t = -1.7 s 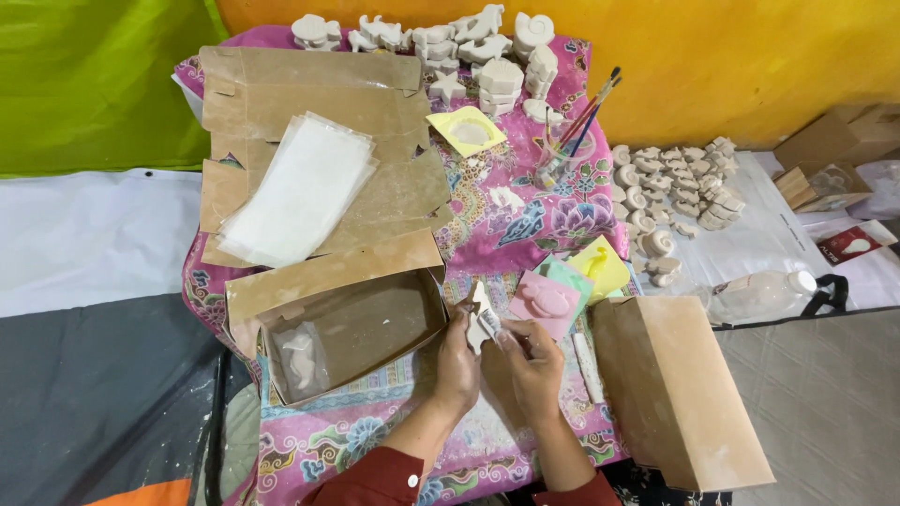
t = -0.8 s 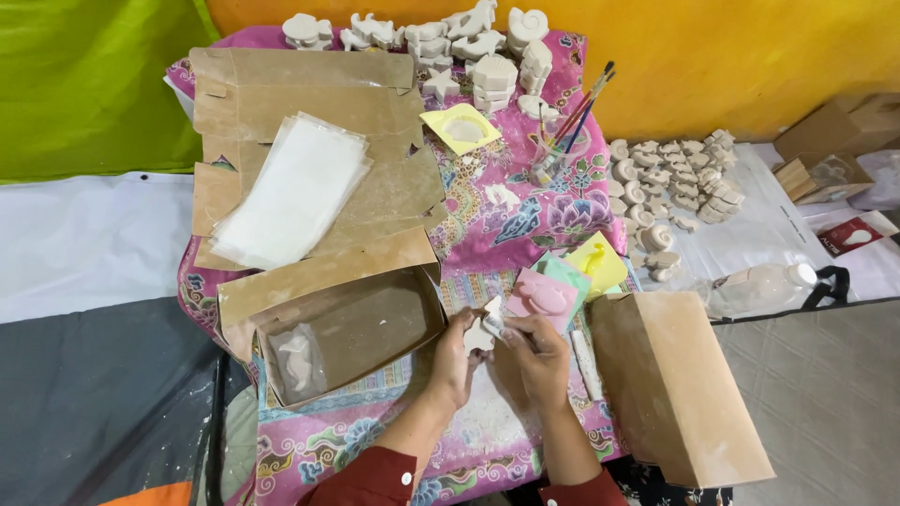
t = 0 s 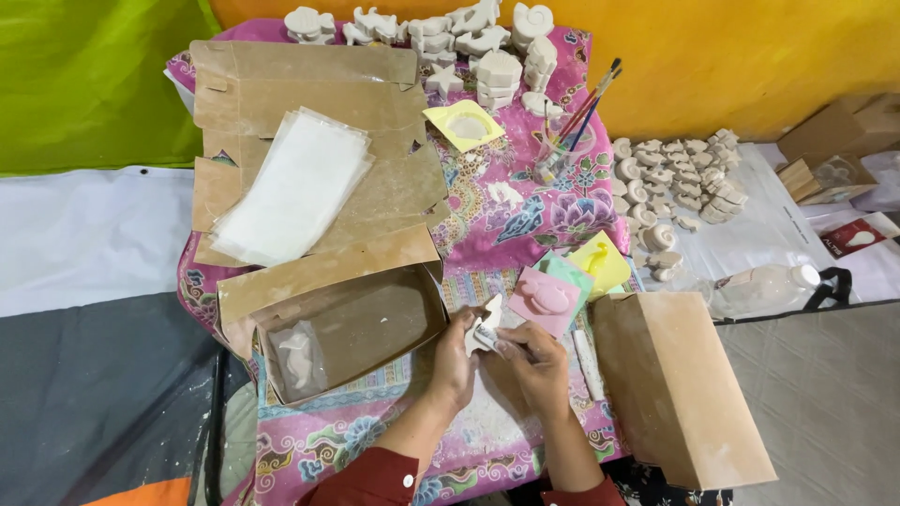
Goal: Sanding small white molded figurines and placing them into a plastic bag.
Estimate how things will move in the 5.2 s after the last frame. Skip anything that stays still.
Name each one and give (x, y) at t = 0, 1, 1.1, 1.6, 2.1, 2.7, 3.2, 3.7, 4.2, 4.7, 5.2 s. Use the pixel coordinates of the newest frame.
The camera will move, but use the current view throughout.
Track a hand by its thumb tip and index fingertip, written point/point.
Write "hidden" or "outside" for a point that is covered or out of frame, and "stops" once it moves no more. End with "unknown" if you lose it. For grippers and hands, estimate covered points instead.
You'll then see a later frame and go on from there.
left hand: (472, 309)/(490, 305) (464, 318)/(486, 316) (466, 318)/(485, 320) (471, 321)/(488, 307) (474, 320)/(496, 302) (468, 319)/(473, 303) (464, 320)/(484, 311) (460, 320)/(486, 329) (462, 322)/(484, 316) (458, 320)/(481, 321) (463, 321)/(481, 329)
right hand: (495, 342)/(495, 333) (500, 354)/(503, 345) (503, 349)/(506, 342) (493, 355)/(495, 348) (496, 355)/(500, 347) (492, 357)/(495, 345) (490, 358)/(494, 349) (491, 359)/(493, 351) (499, 352)/(503, 343) (489, 364)/(491, 354) (487, 365)/(492, 359)

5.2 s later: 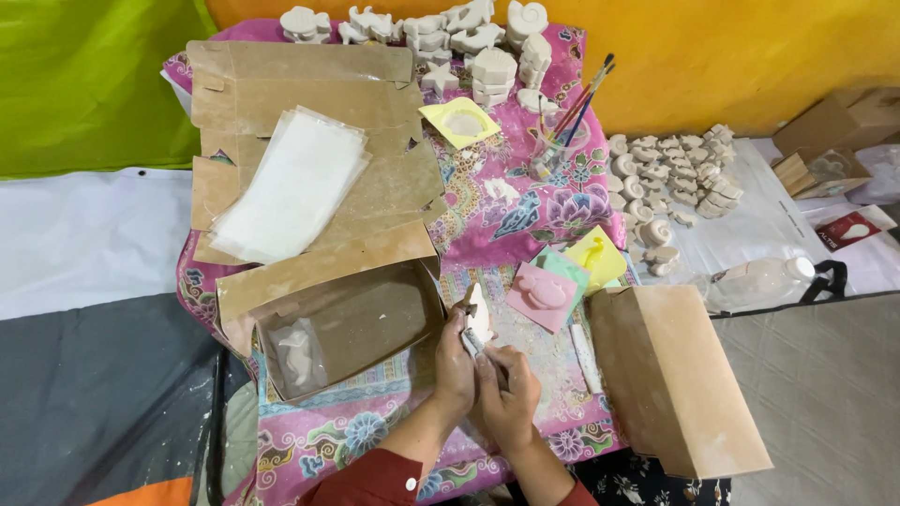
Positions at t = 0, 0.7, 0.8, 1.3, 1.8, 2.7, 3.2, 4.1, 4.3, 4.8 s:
folded strip of sandpaper: (472, 343) (471, 342) (484, 329) (480, 337) (477, 343) (491, 292) (491, 296) (466, 331) (476, 318) (474, 325)
left hand: (458, 316)/(477, 324) (455, 316)/(476, 321) (455, 317)/(478, 325) (456, 314)/(476, 318) (465, 317)/(483, 322) (468, 318)/(485, 305) (467, 312)/(486, 309) (458, 307)/(484, 315) (465, 309)/(489, 309) (462, 307)/(492, 311)
right hand: (483, 359)/(487, 353) (482, 359)/(488, 353) (490, 349)/(496, 342) (490, 354)/(493, 346) (489, 353)/(491, 347) (504, 308)/(506, 301) (502, 314)/(503, 309) (482, 336)/(480, 328) stops

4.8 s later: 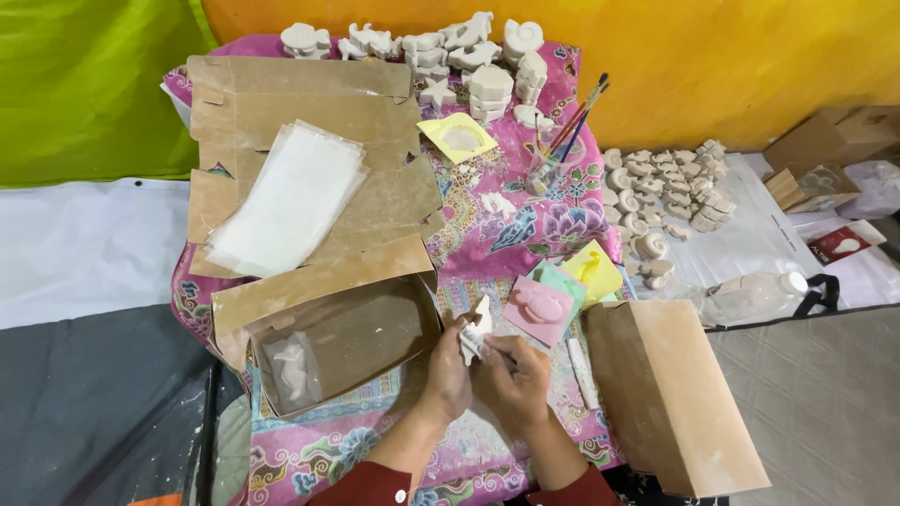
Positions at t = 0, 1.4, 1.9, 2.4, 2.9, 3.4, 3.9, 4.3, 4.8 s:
small white molded figurine: (477, 330) (492, 324) (501, 327) (496, 322) (497, 320) (494, 319) (497, 319) (499, 323) (491, 325)
folded strip of sandpaper: (474, 342) (497, 328) (496, 327) (493, 326) (486, 323) (494, 323) (508, 331) (509, 331) (511, 307)
left hand: (461, 323)/(491, 327) (495, 345)/(497, 315) (504, 342)/(509, 335) (500, 344)/(503, 328) (499, 342)/(504, 333) (496, 338)/(501, 332) (500, 342)/(500, 325) (504, 346)/(502, 326) (492, 337)/(496, 322)
right hand: (485, 350)/(485, 344) (529, 343)/(514, 332) (521, 343)/(514, 332) (516, 342)/(509, 332) (512, 342)/(504, 331) (521, 333)/(511, 333) (522, 349)/(523, 341) (521, 346)/(525, 336) (525, 319)/(530, 304)

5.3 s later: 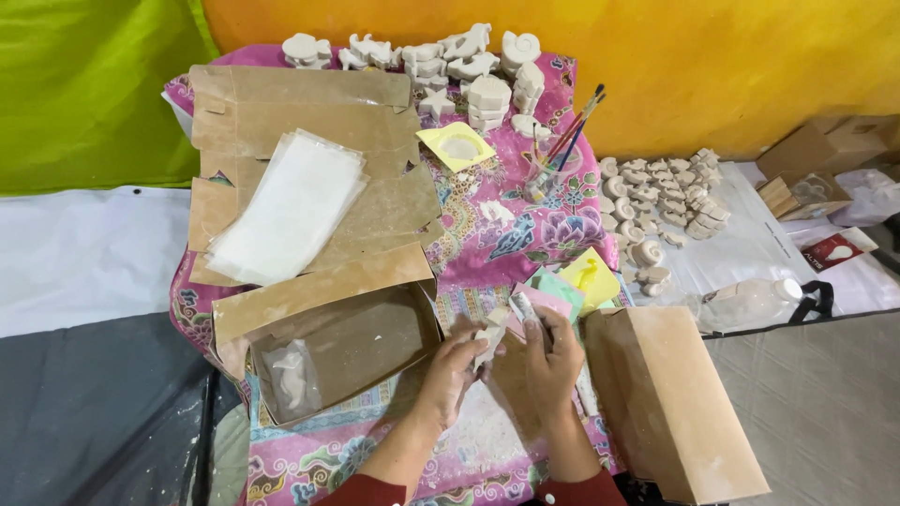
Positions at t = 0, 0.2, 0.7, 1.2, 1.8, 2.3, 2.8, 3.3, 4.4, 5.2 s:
folded strip of sandpaper: (523, 308) (520, 305) (499, 317) (511, 315) (501, 328) (484, 341) (484, 348) (488, 348) (500, 330) (515, 318)
left hand: (485, 341)/(497, 329) (486, 338)/(502, 329) (475, 332)/(495, 338) (471, 335)/(487, 334) (466, 335)/(485, 335) (460, 338)/(480, 333) (460, 331)/(475, 331) (467, 338)/(485, 342) stops
right hand: (529, 322)/(531, 308) (527, 321)/(528, 310) (514, 330)/(517, 318) (520, 329)/(520, 316) (511, 343)/(510, 330) (497, 354)/(495, 342) (502, 356)/(500, 346) (509, 364)/(505, 352) (513, 347)/(514, 334) (525, 336)/(523, 322)

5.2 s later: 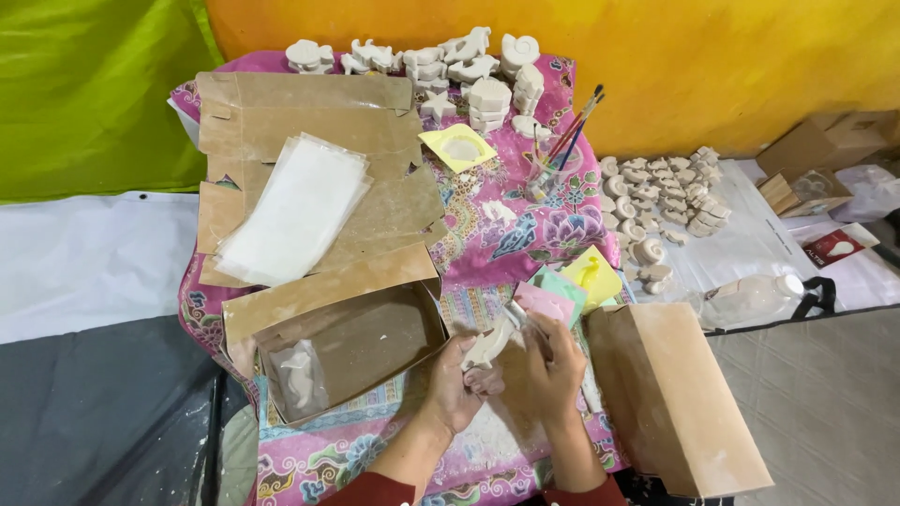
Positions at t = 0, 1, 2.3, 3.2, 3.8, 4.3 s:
folded strip of sandpaper: (517, 316) (510, 326) (516, 322) (514, 326) (497, 337) (483, 344)
left hand: (474, 340)/(493, 343) (469, 336)/(486, 350) (470, 341)/(482, 319) (480, 339)/(501, 344) (469, 343)/(486, 358) (476, 345)/(487, 350)
right hand: (528, 334)/(526, 320) (521, 349)/(522, 339) (536, 347)/(531, 328) (527, 341)/(526, 336) (518, 352)/(515, 342) (501, 353)/(501, 352)

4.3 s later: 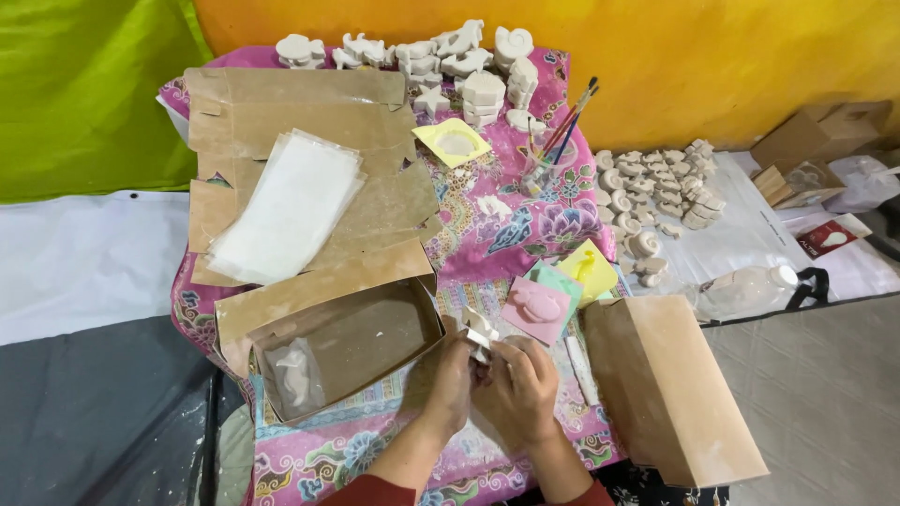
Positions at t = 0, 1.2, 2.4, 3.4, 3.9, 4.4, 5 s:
folded strip of sandpaper: (481, 339) (489, 340) (498, 339) (506, 335) (510, 341) (500, 358) (513, 354)
left hand: (474, 340)/(484, 345) (464, 333)/(490, 353) (471, 335)/(487, 354) (483, 337)/(498, 327) (483, 333)/(504, 335) (483, 334)/(497, 343) (480, 330)/(496, 337)
right hand: (498, 348)/(499, 347) (500, 353)/(500, 340) (508, 350)/(508, 341) (519, 347)/(517, 336) (521, 349)/(526, 354) (518, 361)/(513, 355) (529, 355)/(530, 357)

